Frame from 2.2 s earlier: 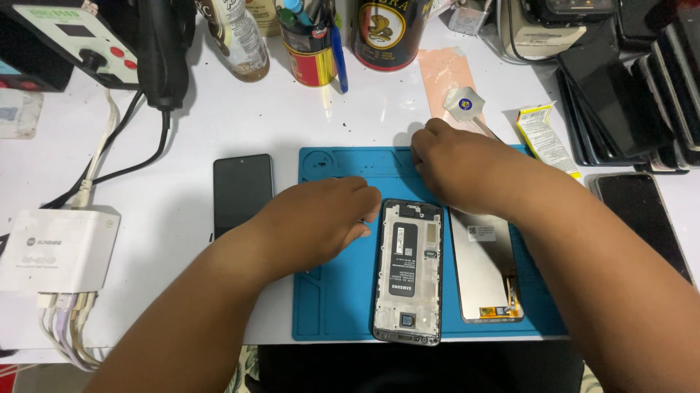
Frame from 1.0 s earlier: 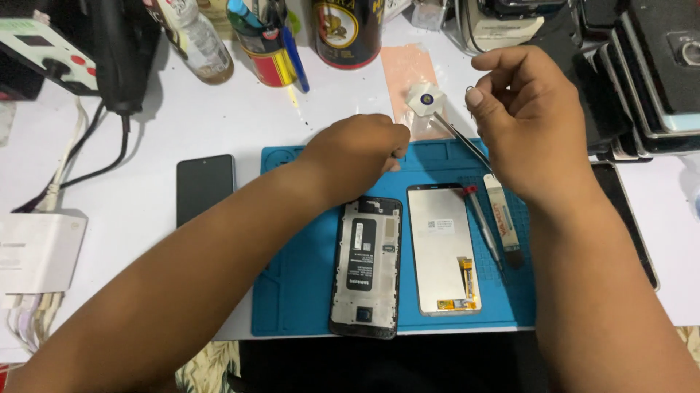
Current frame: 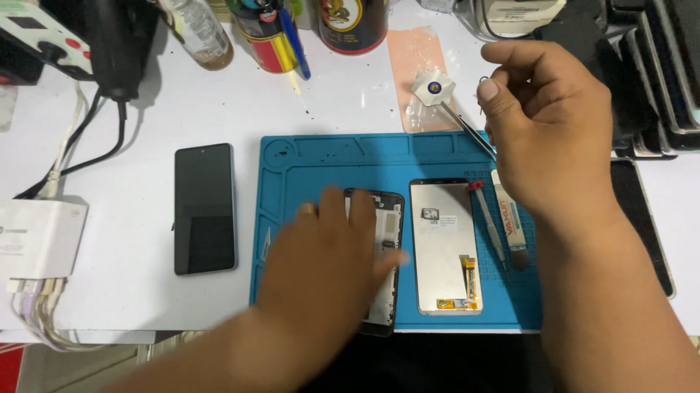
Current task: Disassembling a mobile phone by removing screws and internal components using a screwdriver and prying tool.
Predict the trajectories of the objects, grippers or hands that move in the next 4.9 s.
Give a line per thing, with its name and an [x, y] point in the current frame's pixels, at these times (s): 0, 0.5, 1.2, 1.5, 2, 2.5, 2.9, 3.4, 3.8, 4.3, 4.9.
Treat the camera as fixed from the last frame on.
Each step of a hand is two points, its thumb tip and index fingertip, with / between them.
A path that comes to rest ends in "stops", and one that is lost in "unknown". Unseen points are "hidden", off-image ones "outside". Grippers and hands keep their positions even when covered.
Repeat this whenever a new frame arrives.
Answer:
opened Samsung phone body: [378, 258] [374, 250] [365, 215] [355, 215] [346, 216] [343, 212] [342, 212] [344, 213] [342, 212] [342, 206] [347, 213]
SIM ejector pin: [483, 82] [471, 88] [449, 109] [429, 141] [393, 197] [385, 197] [382, 196] [380, 195] [372, 189] hidden hidden
left hand: [402, 258]/[356, 213] [407, 275]/[336, 193] [386, 191]/[385, 177] [367, 190]/[381, 169] [360, 189]/[365, 183] [356, 185]/[362, 181] [355, 184]/[362, 178] [357, 183]/[366, 175] [358, 181]/[365, 172] [354, 182]/[351, 168] [365, 193]/[359, 179]
right hand: [488, 81]/[486, 53] [475, 89]/[478, 57] [464, 91]/[457, 91] [457, 121]/[462, 109] [407, 205]/[404, 192] [396, 204]/[396, 193] [395, 201]/[394, 193] [390, 203]/[389, 200] [375, 197]/[378, 201] [421, 188]/[397, 183] [392, 215]/[397, 231]

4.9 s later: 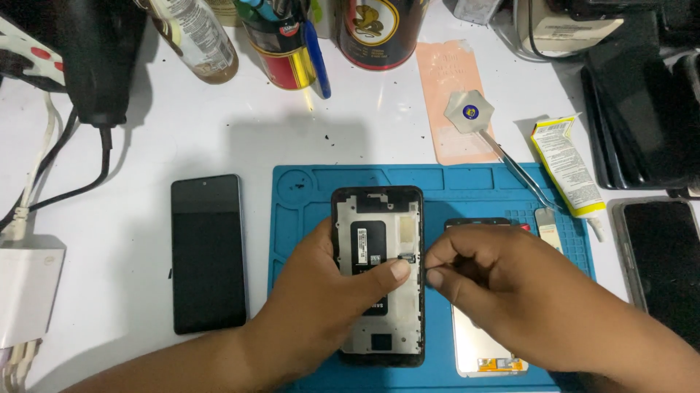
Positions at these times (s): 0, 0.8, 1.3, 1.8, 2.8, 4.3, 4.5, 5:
opened Samsung phone body: [378, 275] [375, 276] [378, 279] [379, 281] [375, 293] [378, 296] [371, 287] [373, 285]
small SIM tray with pink card: hidden [431, 271] [472, 243] stops
right hand: [429, 274]/[435, 294] [448, 265]/[458, 288] [477, 249]/[494, 258] [482, 247]/[491, 255] [444, 255]/[457, 261] [439, 249]/[450, 240] [461, 234]/[435, 235] [423, 255]/[430, 278]

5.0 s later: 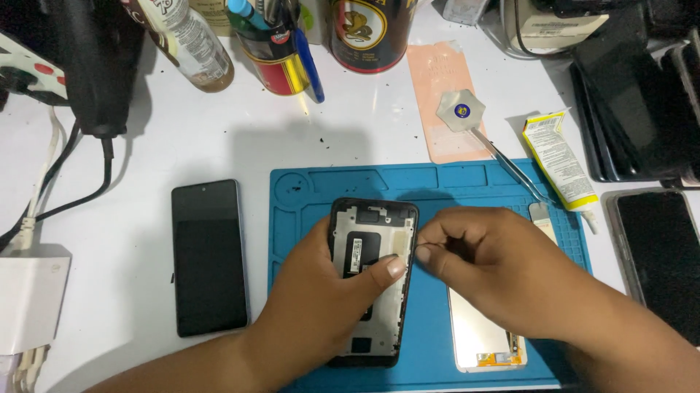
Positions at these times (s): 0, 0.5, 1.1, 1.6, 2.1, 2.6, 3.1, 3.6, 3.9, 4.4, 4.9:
opened Samsung phone body: [370, 281] [372, 284] [371, 286] [368, 286] [368, 285] [362, 275] [365, 280] [365, 285] [367, 291] [373, 296] [370, 319]
black dual-slot SIM tray: hidden hidden hidden [418, 251] [418, 246] [492, 219] [488, 234] stops
left hand: [399, 259]/[379, 234] [400, 261]/[381, 234] [400, 264]/[382, 239] [398, 256]/[380, 240] [396, 256]/[379, 235] [389, 239]/[372, 218] [393, 246]/[372, 220] [394, 252]/[380, 228] [398, 258]/[387, 233] [404, 260]/[395, 235] [402, 277]/[394, 237]
right hand: [418, 250]/[425, 272] [421, 250]/[437, 275] [424, 244]/[433, 267] [427, 240]/[430, 263] [416, 250]/[446, 273] [502, 231]/[519, 243] [499, 245]/[528, 258] [528, 195]/[513, 190] [516, 181]/[510, 170] [540, 133]/[552, 192] [516, 158]/[527, 126]

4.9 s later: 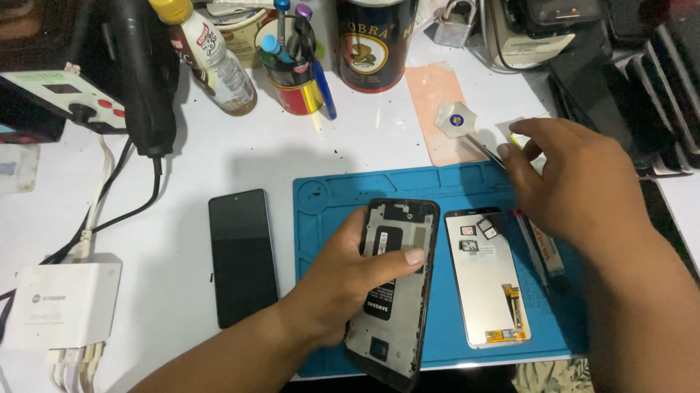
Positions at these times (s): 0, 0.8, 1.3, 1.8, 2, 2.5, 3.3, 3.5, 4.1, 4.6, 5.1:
opened Samsung phone body: [393, 290] [391, 278] [390, 277] [392, 270] [391, 258] [389, 247] [392, 252] [392, 252] [404, 266] stops
Yaxun flat metal pry tool: [547, 247] [547, 247] [540, 227] [492, 165] [454, 155] [459, 172] [460, 182] [460, 182] [465, 188] [465, 188] [471, 189]
left hand: [418, 249]/[407, 223] [413, 239]/[400, 210] [412, 237]/[400, 212] [408, 232]/[401, 204] [404, 223]/[397, 205] [398, 219]/[399, 206] [404, 225]/[405, 212] [407, 228]/[413, 218] [418, 244]/[427, 221] [412, 236]/[418, 215] [415, 242]/[413, 220]
right hand: [507, 153]/[514, 125] [540, 237]/[551, 224] [540, 231]/[543, 221] [511, 170]/[515, 164] [460, 211]/[475, 184] [457, 218]/[455, 210] [451, 221]/[455, 214] [450, 219]/[452, 214] [460, 216]/[468, 206] [460, 217]/[467, 208] [454, 218]/[459, 218]

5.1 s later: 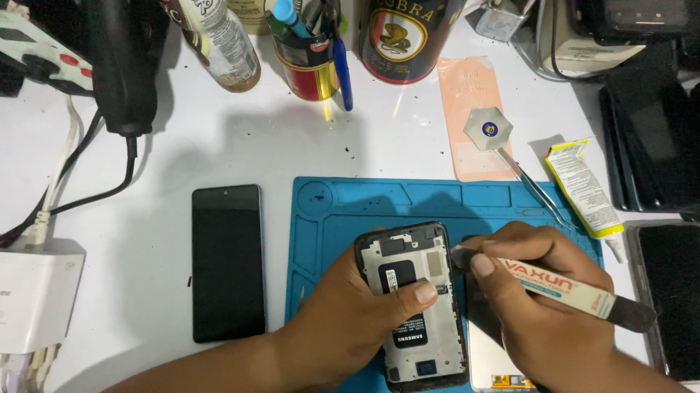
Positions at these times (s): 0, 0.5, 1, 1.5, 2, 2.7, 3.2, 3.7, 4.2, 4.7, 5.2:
opened Samsung phone body: [412, 307] [423, 310] [426, 314] [429, 329] [414, 316] [412, 322] [418, 326] [415, 325] [416, 326] [424, 341] [424, 328]
Yaxun flat metal pry tool: [553, 287] [562, 298] [560, 304] [600, 279] [592, 289] [572, 269] [562, 272] [550, 276] [537, 298] [530, 255] [544, 273]
left hand: [433, 287]/[429, 253] [441, 292]/[447, 253] [447, 299]/[452, 261] [448, 314]/[434, 266] [438, 295]/[423, 249] [430, 325]/[419, 282] [435, 332]/[426, 289] [435, 335]/[412, 294] [434, 337]/[420, 298] [442, 355]/[432, 300] [427, 343]/[429, 289]
right hand: [481, 261]/[488, 263] [489, 262]/[499, 258] [485, 261]/[497, 253] [534, 251]/[545, 240] [515, 260]/[520, 256] [491, 275]/[486, 266] [484, 269]/[478, 260] [475, 270]/[474, 256] [460, 275]/[457, 263] [458, 265]/[458, 258] [462, 267]/[464, 255]

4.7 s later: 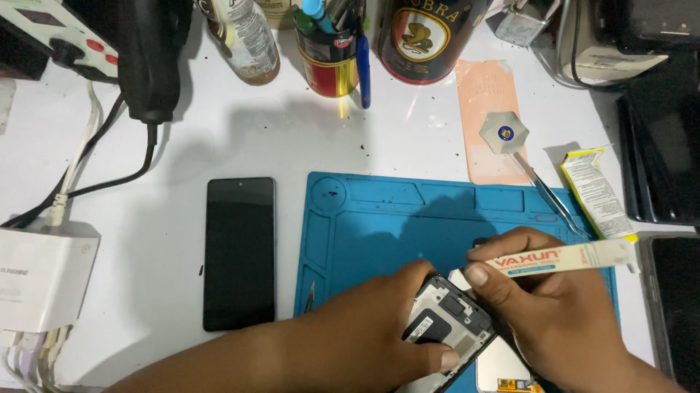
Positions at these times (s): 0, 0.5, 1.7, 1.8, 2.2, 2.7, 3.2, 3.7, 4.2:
opened Samsung phone body: [437, 343] [438, 330] [411, 246] [398, 249] [378, 236] [374, 231] [370, 229] [363, 231] [366, 233]
Yaxun flat metal pry tool: [547, 262] [562, 280] [512, 301] [502, 314] [581, 318] [562, 350] [549, 355] [514, 350] [510, 349]
left hand: [458, 358]/[445, 303] [443, 344]/[443, 292] [399, 227]/[359, 162] [397, 228]/[353, 166] [383, 216]/[329, 158] [380, 216]/[325, 161] [381, 218]/[315, 159] [381, 222]/[308, 169] [392, 228]/[315, 170]
right hand: [472, 269]/[472, 262] [478, 271]/[480, 259] [450, 323]/[482, 274] [456, 335]/[457, 286] [570, 314]/[544, 294] [507, 314]/[513, 314] [489, 322]/[496, 319] [477, 315]/[465, 302] [469, 317]/[449, 301]

